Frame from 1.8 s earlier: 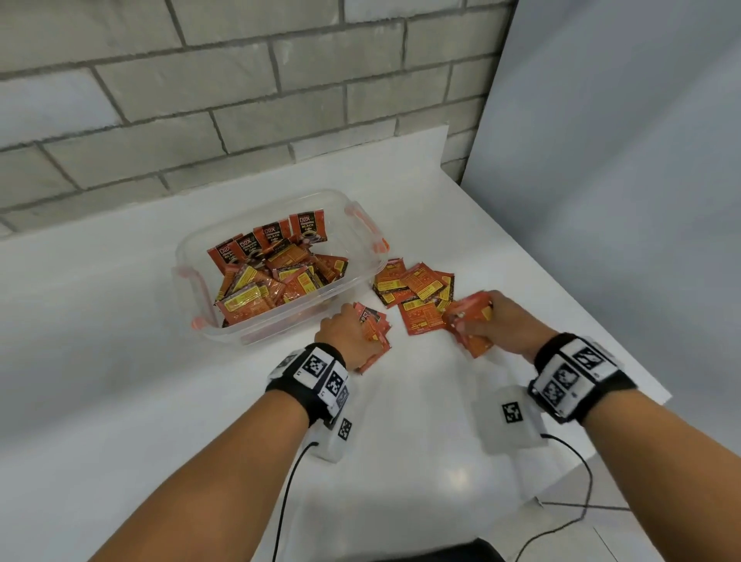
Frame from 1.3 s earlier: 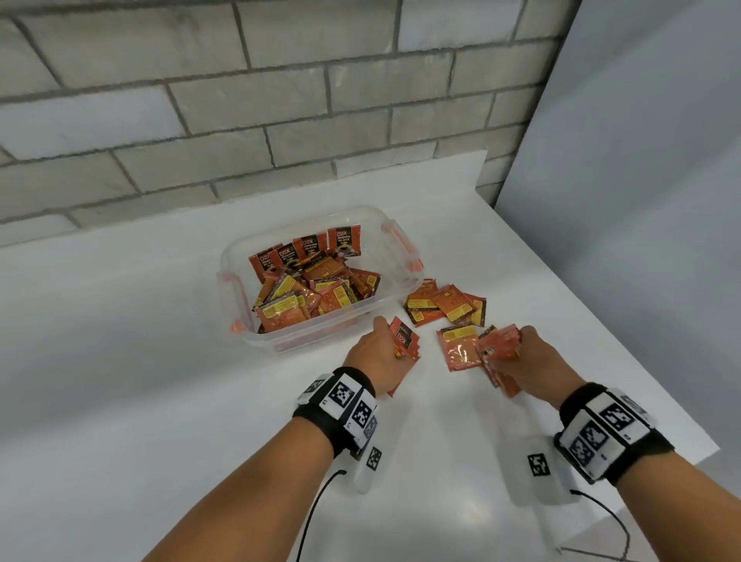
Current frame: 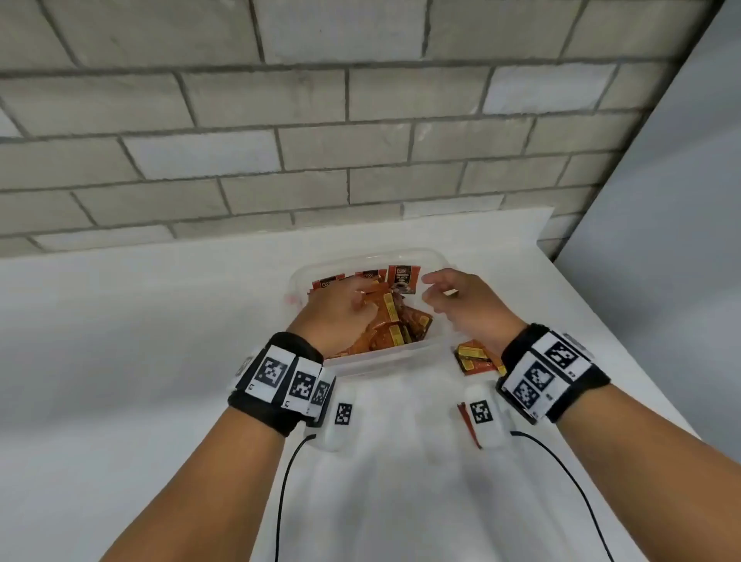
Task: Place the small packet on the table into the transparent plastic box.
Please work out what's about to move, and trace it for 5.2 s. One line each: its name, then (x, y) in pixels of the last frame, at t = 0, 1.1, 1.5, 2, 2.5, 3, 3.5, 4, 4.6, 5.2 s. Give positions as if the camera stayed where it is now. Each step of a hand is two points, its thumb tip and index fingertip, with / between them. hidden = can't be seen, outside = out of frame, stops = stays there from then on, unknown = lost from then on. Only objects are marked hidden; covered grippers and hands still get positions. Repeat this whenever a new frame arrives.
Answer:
transparent plastic box: (376, 311) (376, 311) (376, 311) (376, 311) (376, 311) (376, 311) (376, 311) (376, 311) (404, 392) (408, 472)
handful of orange packets: (476, 357) (470, 386) (481, 364) (489, 392) (491, 383) (490, 408) (334, 318) outside stops
handful of orange packets: (468, 423) (521, 391) (527, 388) (556, 375) (527, 394) (572, 419) (395, 318) outside stops
left hand: (373, 300)/(379, 278) (474, 431)/(471, 389) (492, 395)/(478, 352) (489, 422)/(487, 389) (486, 396)/(478, 350) (482, 413)/(472, 385) (331, 319)/(322, 293) (330, 319)/(296, 284) (315, 385)/(298, 355) (290, 448)/(281, 441)
right hand: (423, 291)/(418, 279) (521, 425)/(527, 381) (518, 397)/(542, 380) (532, 382)/(552, 362) (519, 410)/(534, 399) (584, 416)/(569, 414) (401, 317)/(406, 298) (389, 305)/(408, 293) (452, 377)/(453, 368) (523, 443)/(514, 426)

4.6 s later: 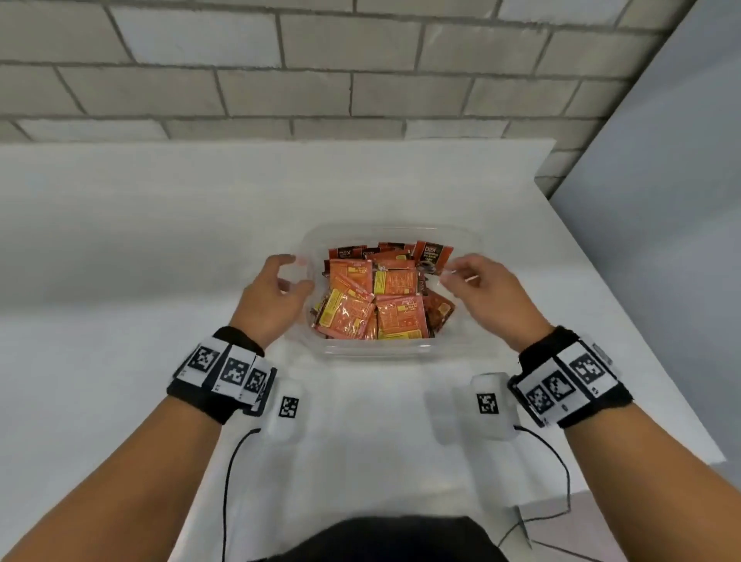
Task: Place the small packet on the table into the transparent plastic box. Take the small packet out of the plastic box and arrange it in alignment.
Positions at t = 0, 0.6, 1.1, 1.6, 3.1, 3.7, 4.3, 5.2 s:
transparent plastic box: (394, 291) (393, 356) (393, 375) (388, 377) (386, 377) stops
pile of orange packets: (383, 290) (383, 290) (383, 290) (383, 290) (349, 379) (351, 384) (350, 383) (340, 378)
left hand: (311, 277)/(296, 251) (287, 326)/(279, 320) (286, 331)/(273, 308) (284, 326)/(276, 301) (280, 331)/(281, 304) (279, 331)/(280, 304) (279, 331)/(272, 302) (285, 347)/(263, 320)
right hand: (440, 274)/(441, 269) (497, 334)/(491, 323) (500, 341)/(487, 342) (435, 325)/(436, 318) (373, 295)/(374, 321) (404, 324)/(421, 347) (389, 322)/(383, 358) (377, 332)/(351, 361)

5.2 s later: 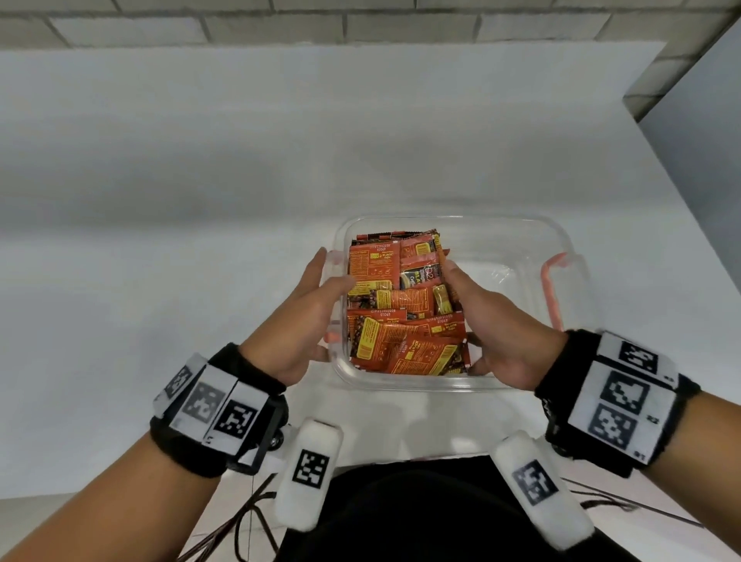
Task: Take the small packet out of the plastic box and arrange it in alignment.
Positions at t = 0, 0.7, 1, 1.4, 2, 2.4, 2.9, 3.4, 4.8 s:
pile of orange packets: (404, 307) (410, 297) (410, 295) (455, 314) stops
stack of orange packets: hidden hidden hidden (402, 308) (399, 293) (405, 297) (481, 219) (484, 218) (466, 211)
left hand: (353, 271)/(325, 243) (352, 235)/(347, 248) (354, 247)/(353, 238) (345, 244)/(343, 235) (351, 251)/(346, 234) (350, 242)/(337, 237) (500, 178)/(475, 181) (495, 234)/(501, 228) (479, 193)/(492, 192)
right hand: (450, 260)/(416, 291) (443, 234)/(416, 269) (433, 236)/(413, 272) (391, 330)/(394, 272) (403, 334)/(373, 300) (407, 325)/(392, 290) (475, 217)/(461, 175) (491, 192)/(499, 114) (571, 205)/(560, 198)

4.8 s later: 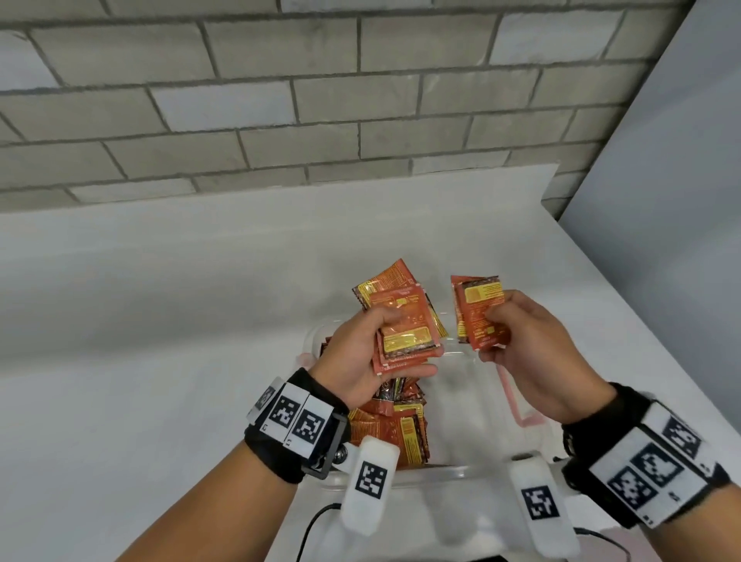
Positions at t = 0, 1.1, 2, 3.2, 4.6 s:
stack of orange packets: (402, 321) (427, 320) (449, 317) (446, 323) (439, 309)
left hand: (407, 308)/(422, 303) (421, 314)/(434, 304) (424, 331)/(423, 283) (414, 305)/(413, 282) (448, 273)/(470, 283)
right hand: (485, 310)/(474, 305) (460, 329)/(442, 310) (482, 305)/(467, 285) (472, 334)/(449, 304) (450, 315)/(440, 293)

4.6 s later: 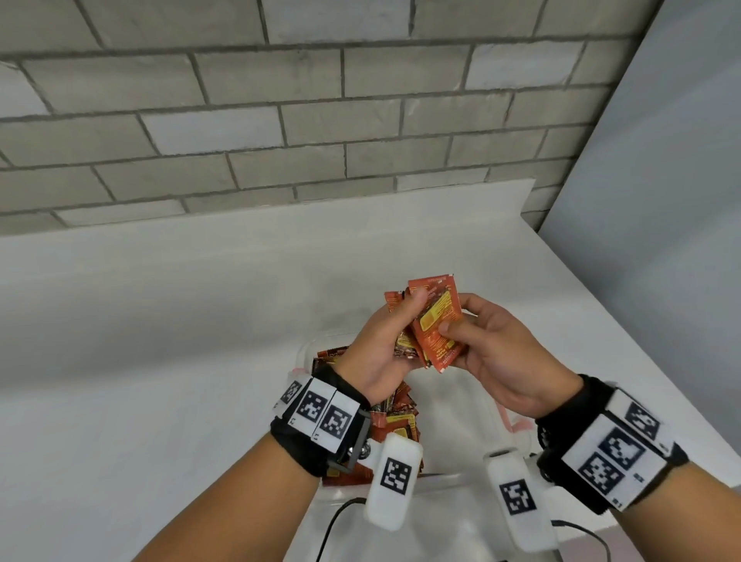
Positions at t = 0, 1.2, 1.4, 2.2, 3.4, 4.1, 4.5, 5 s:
stack of orange packets: (426, 320) (435, 349) (436, 341) (433, 334) (398, 336) (393, 331) (351, 314) (350, 315)
orange and black coffee packet: hidden hidden hidden hidden (449, 303) (430, 337) (446, 356) (438, 357)
left hand: (433, 285)/(455, 293) (457, 331)/(461, 324) (446, 310)/(469, 311) (456, 312)/(460, 310) (408, 309)/(423, 313) (420, 348)/(425, 300) (367, 296)/(373, 290) (366, 300)/(374, 293)
right hand: (437, 325)/(427, 304) (417, 396)/(416, 272) (422, 382)/(423, 277) (415, 380)/(411, 296) (452, 309)/(465, 304) (440, 313)/(433, 295) (466, 344)/(463, 348) (457, 345)/(449, 353)

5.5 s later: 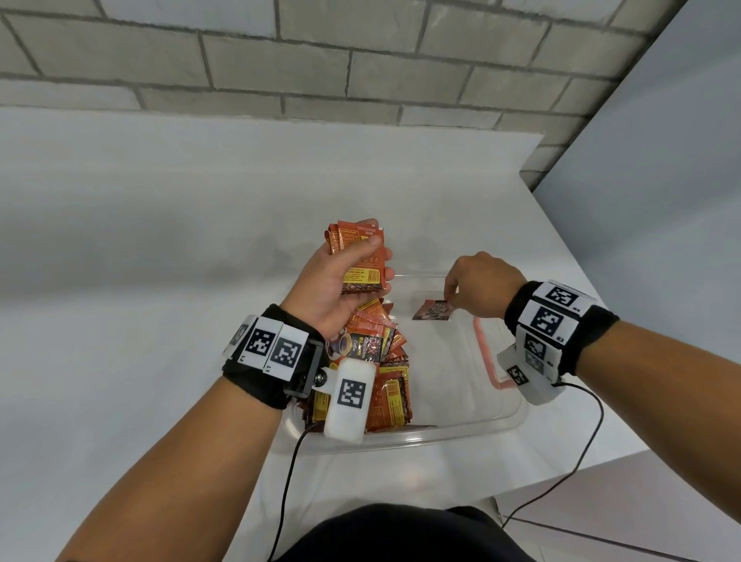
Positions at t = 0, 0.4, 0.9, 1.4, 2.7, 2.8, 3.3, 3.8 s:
stack of orange packets: (358, 257) (357, 256) (381, 268) (397, 276) (367, 258) (369, 257) (356, 251) (350, 261)
orange and black coffee packet: hidden hidden hidden (434, 261) (427, 273) (428, 272) (448, 299) (435, 304)
left hand: (381, 241)/(385, 238) (378, 238)/(383, 237) (395, 263)/(401, 250) (412, 240)/(432, 252) (405, 272)/(398, 249) (408, 270)/(400, 246) (396, 258)/(385, 250) (380, 251)/(380, 250)
right hand: (453, 301)/(447, 303) (451, 296)/(454, 292) (439, 242)/(439, 250) (469, 255)/(475, 255) (445, 276)/(448, 262) (445, 275)/(451, 264) (465, 287)/(461, 288) (453, 294)/(448, 295)

